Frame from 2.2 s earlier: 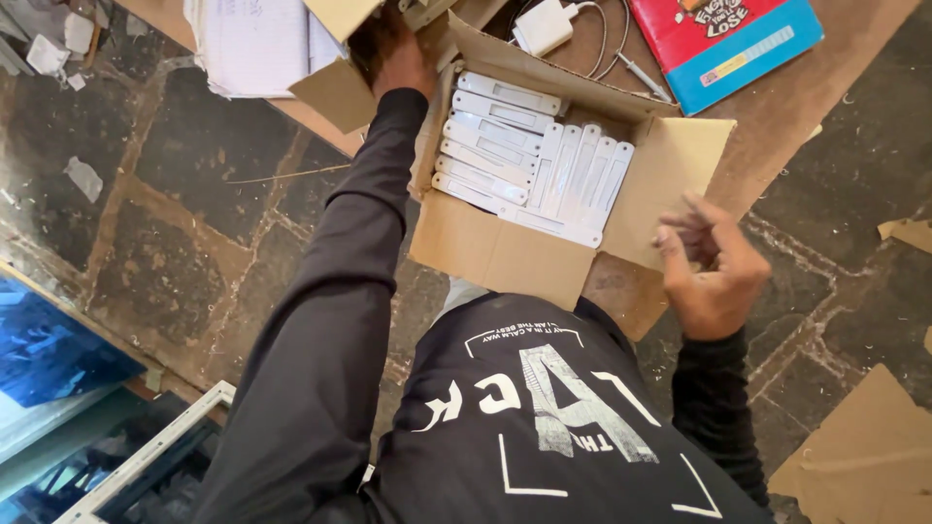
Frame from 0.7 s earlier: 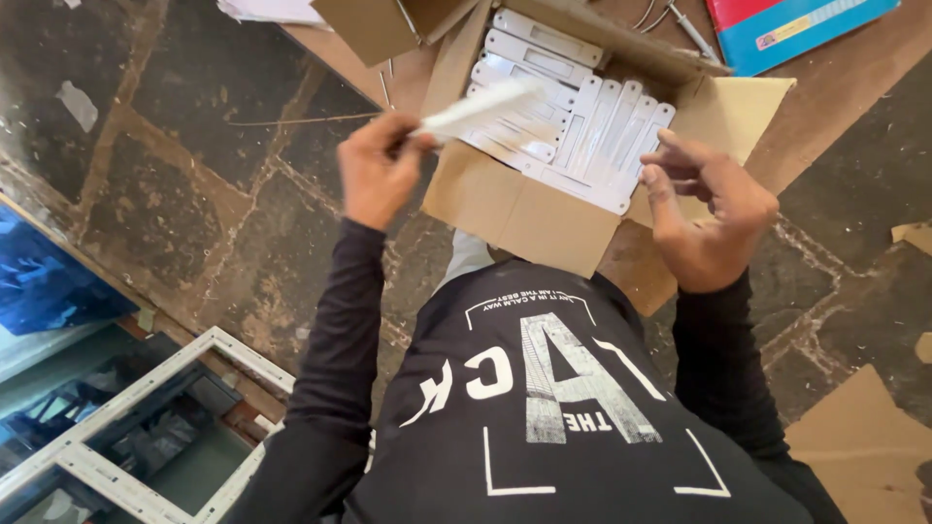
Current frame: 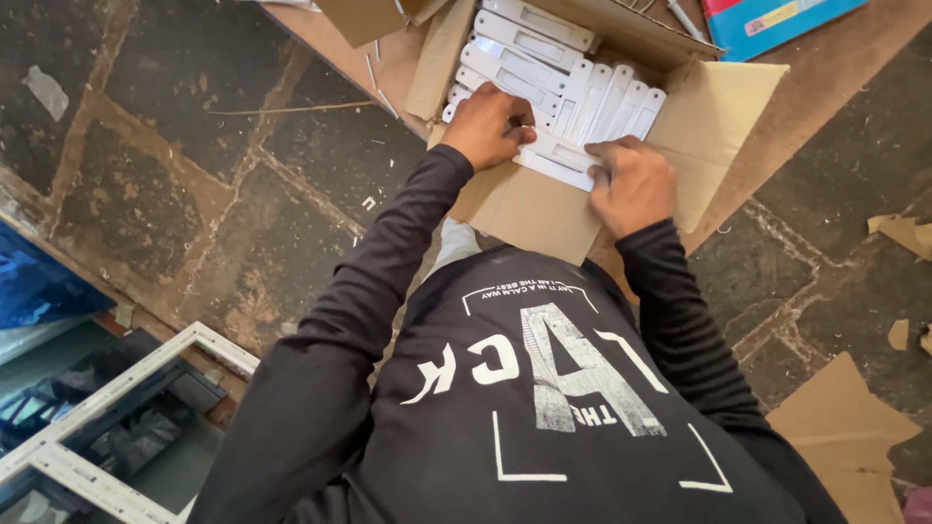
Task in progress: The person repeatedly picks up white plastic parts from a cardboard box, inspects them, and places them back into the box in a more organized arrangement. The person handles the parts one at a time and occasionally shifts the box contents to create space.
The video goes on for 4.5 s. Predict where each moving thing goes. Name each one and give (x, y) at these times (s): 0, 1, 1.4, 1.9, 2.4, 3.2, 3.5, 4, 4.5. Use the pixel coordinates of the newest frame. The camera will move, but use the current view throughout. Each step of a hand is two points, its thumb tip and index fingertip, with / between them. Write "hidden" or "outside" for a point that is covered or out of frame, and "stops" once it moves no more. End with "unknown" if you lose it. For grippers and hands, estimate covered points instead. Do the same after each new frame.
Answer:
white plastic window latch: hidden hidden hidden hidden outside (594, 139) (579, 136) (577, 133) (626, 145)
left hand: (528, 137)/(525, 129) (497, 60)/(486, 46) outside outside outside (543, 120)/(530, 118) (537, 123)/(524, 119) (536, 117)/(523, 120) outside
right hand: (597, 171)/(590, 150) (661, 150)/(666, 122) (712, 167)/(720, 146) (760, 175)/(768, 159) (736, 166)/(743, 146) (659, 182)/(667, 155) (597, 176)/(605, 141) (592, 185)/(599, 146) (671, 165)/(687, 131)

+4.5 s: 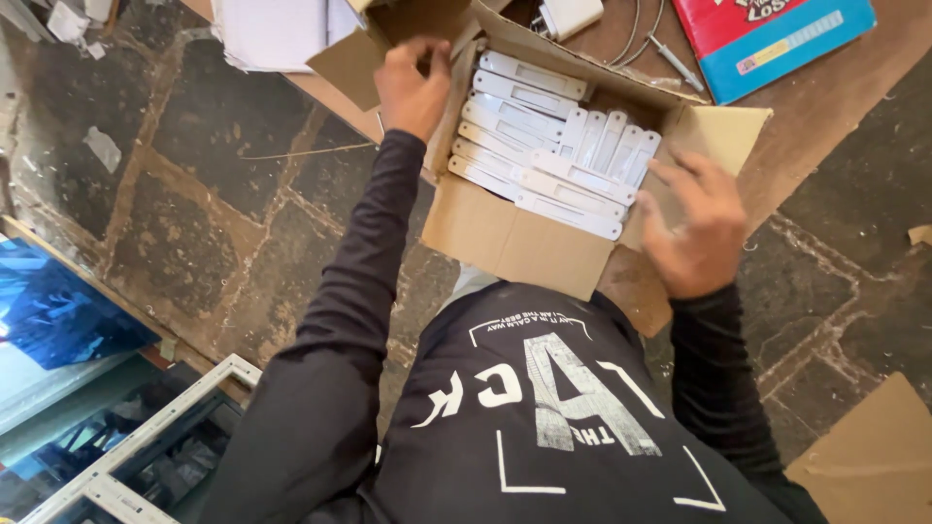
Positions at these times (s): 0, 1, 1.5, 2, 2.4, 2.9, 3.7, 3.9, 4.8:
white plastic window latch: hidden (443, 33) (583, 147) (597, 161) (598, 172) (605, 169) stops
left hand: (442, 47)/(439, 47) (446, 54)/(443, 20) (593, 154)/(598, 114) (613, 176)/(624, 152) (617, 180)/(621, 169) (624, 175)/(620, 170) (447, 11)/(430, 2) outside (485, 61)/(456, 68)
right hand: (645, 200)/(655, 169) (739, 191)/(749, 174) (706, 197)/(714, 183) (721, 213)/(732, 198) (712, 205)/(721, 192) (702, 204)/(710, 191) (756, 189)/(770, 166) (773, 189)/(786, 171) (787, 190)/(799, 175)

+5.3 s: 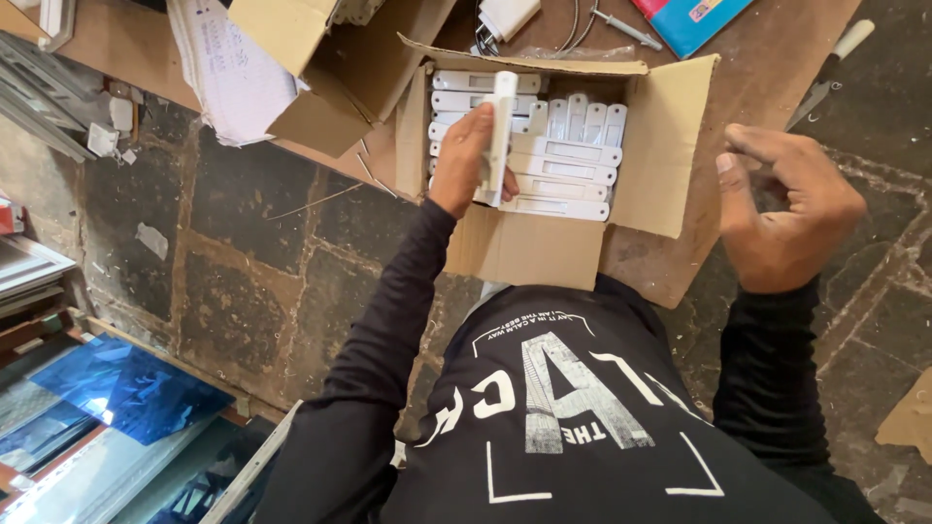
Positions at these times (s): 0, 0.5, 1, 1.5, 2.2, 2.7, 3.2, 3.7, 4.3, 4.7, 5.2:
white plastic window latch: (499, 138) (523, 119) (582, 99) (578, 126) (574, 132) (567, 128) stops
left hand: (485, 112)/(507, 128) (524, 93)/(542, 111) (579, 112)/(589, 99) (591, 146)/(599, 118) (593, 129)/(600, 116) (581, 96)/(573, 100) (354, 19)/(365, 19) (350, 1)/outside (394, 8)/outside (380, 0)/outside (386, 7)/outside
right hand: (731, 158)/(741, 137) (748, 166)/(758, 148) (753, 167)/(767, 150) (744, 160)/(751, 142) (739, 158)/(742, 143) (738, 157)/(744, 142) (739, 158)/(738, 134) (765, 153)/(773, 141) (740, 135)/(744, 117) (723, 130)/(730, 114) (706, 132)/(713, 116)

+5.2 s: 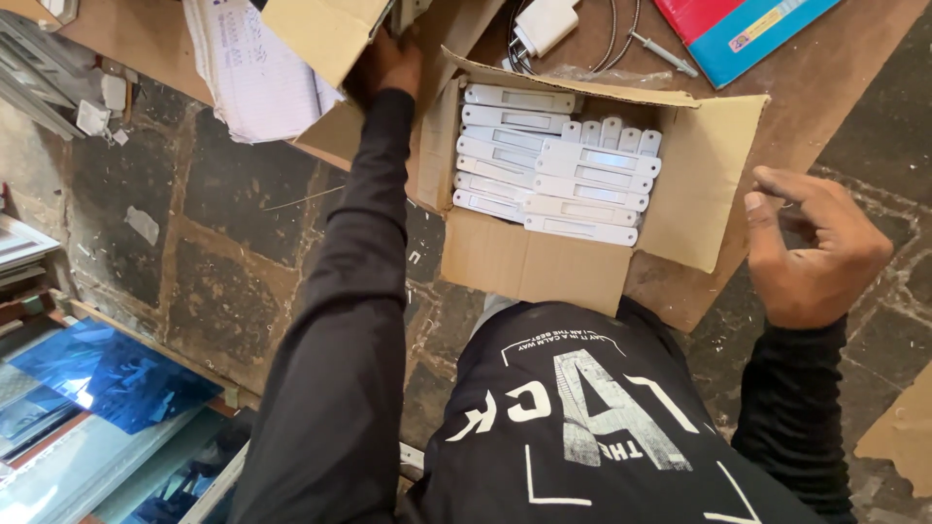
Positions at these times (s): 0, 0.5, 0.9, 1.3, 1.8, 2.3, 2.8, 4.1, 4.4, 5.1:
white plastic window latch: hidden (427, 138) (506, 156) (522, 150) (524, 157) (521, 170) stops
white plastic window latch: hidden hidden hidden hidden hidden hidden hidden (429, 69) (445, 156) (501, 159)
left hand: (417, 14)/(387, 2) (436, 164)/(414, 154) (503, 183)/(483, 169) (523, 172)/(505, 165) (529, 180)/(505, 190) (508, 166)/(493, 183) (405, 55)/(388, 19) (417, 111)/(411, 112) (435, 205)/(436, 203) (482, 203)/(471, 200)
right hand: (757, 191)/(766, 176) (754, 200)/(763, 186) (753, 208)/(761, 189) (764, 224)/(772, 204) (759, 215)/(765, 200) (762, 210)/(769, 193) (781, 211)/(788, 197) (795, 208)/(804, 191) (772, 205)/(777, 188) (766, 219)/(775, 200)

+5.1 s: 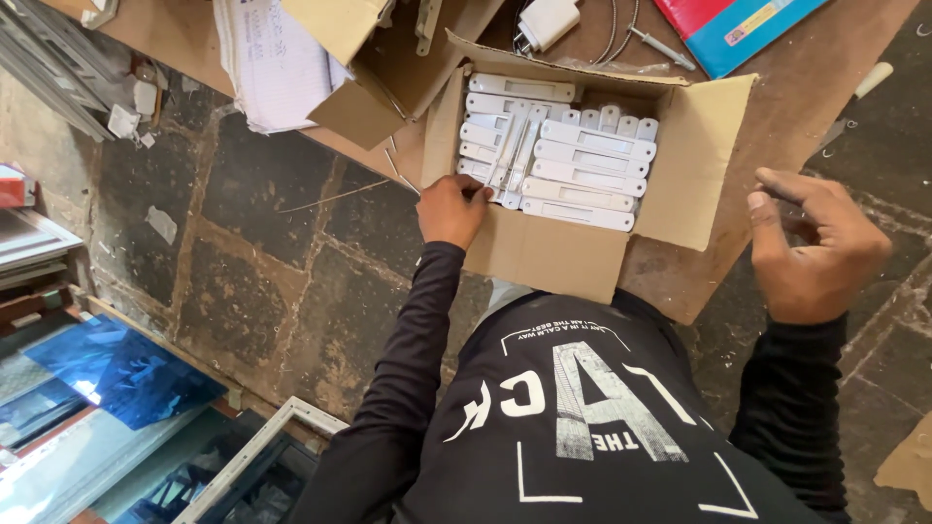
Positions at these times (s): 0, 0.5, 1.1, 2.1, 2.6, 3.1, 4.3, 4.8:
white plastic window latch: hidden hidden hidden (449, 31) (441, 117) (482, 142) (494, 141) (494, 141)
left hand: (487, 191)/(477, 188) (452, 144)/(446, 143) (411, 20)/(403, 9) (442, 74)/(426, 77) (431, 158)/(420, 162) (474, 180)/(458, 177) (440, 95)/(433, 89) outside
right hand: (763, 192)/(772, 172) (767, 189)/(776, 169) (775, 192)/(788, 170) (761, 186)/(772, 163) (749, 185)/(757, 163) (747, 208)/(757, 184) (772, 200)/(778, 180) (815, 175)/(828, 153)

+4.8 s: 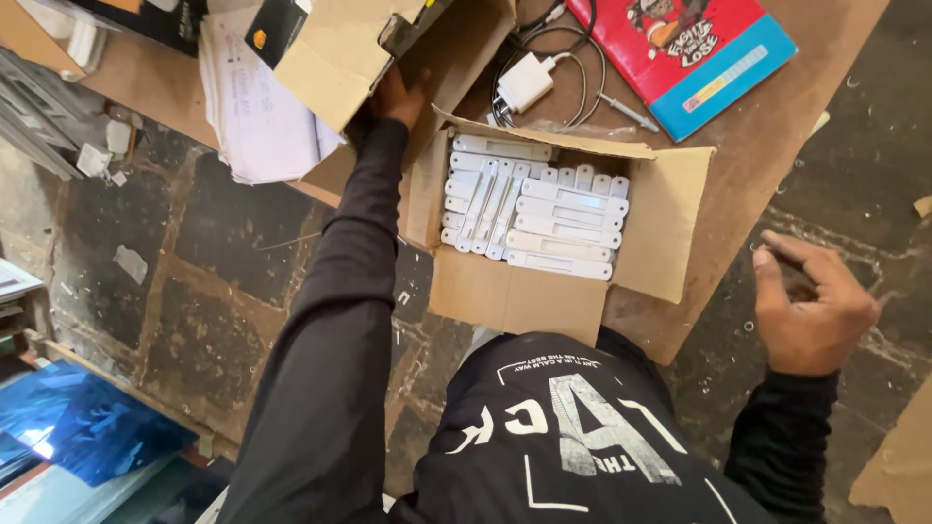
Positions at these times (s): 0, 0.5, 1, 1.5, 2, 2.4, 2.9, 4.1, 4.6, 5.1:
white plastic window latch: hidden hidden hidden (415, 129) (470, 241) (504, 269) (545, 261) (464, 252) hidden hidden
white plastic window latch: hidden hidden hidden hidden (359, 241) (359, 241) (359, 241) (359, 241) (454, 185) (422, 212)
left hand: (433, 67)/(393, 48) (431, 30)/(407, 12) (414, 90)/(392, 76) (428, 160)/(413, 160) (461, 253)/(462, 245) (498, 274)/(497, 261) (524, 301)/(511, 277) (465, 273)/(452, 252) (530, 249)/(513, 232) (511, 263)/(506, 229)
right hand: (764, 254)/(773, 236) (755, 232)/(761, 213) (756, 235)/(762, 216) (692, 254)/(695, 240) (509, 288)/(498, 275) (509, 273)/(519, 228) (537, 257)/(542, 222) (501, 187)/(477, 155) (491, 162)/(497, 135) (494, 169)/(487, 146)

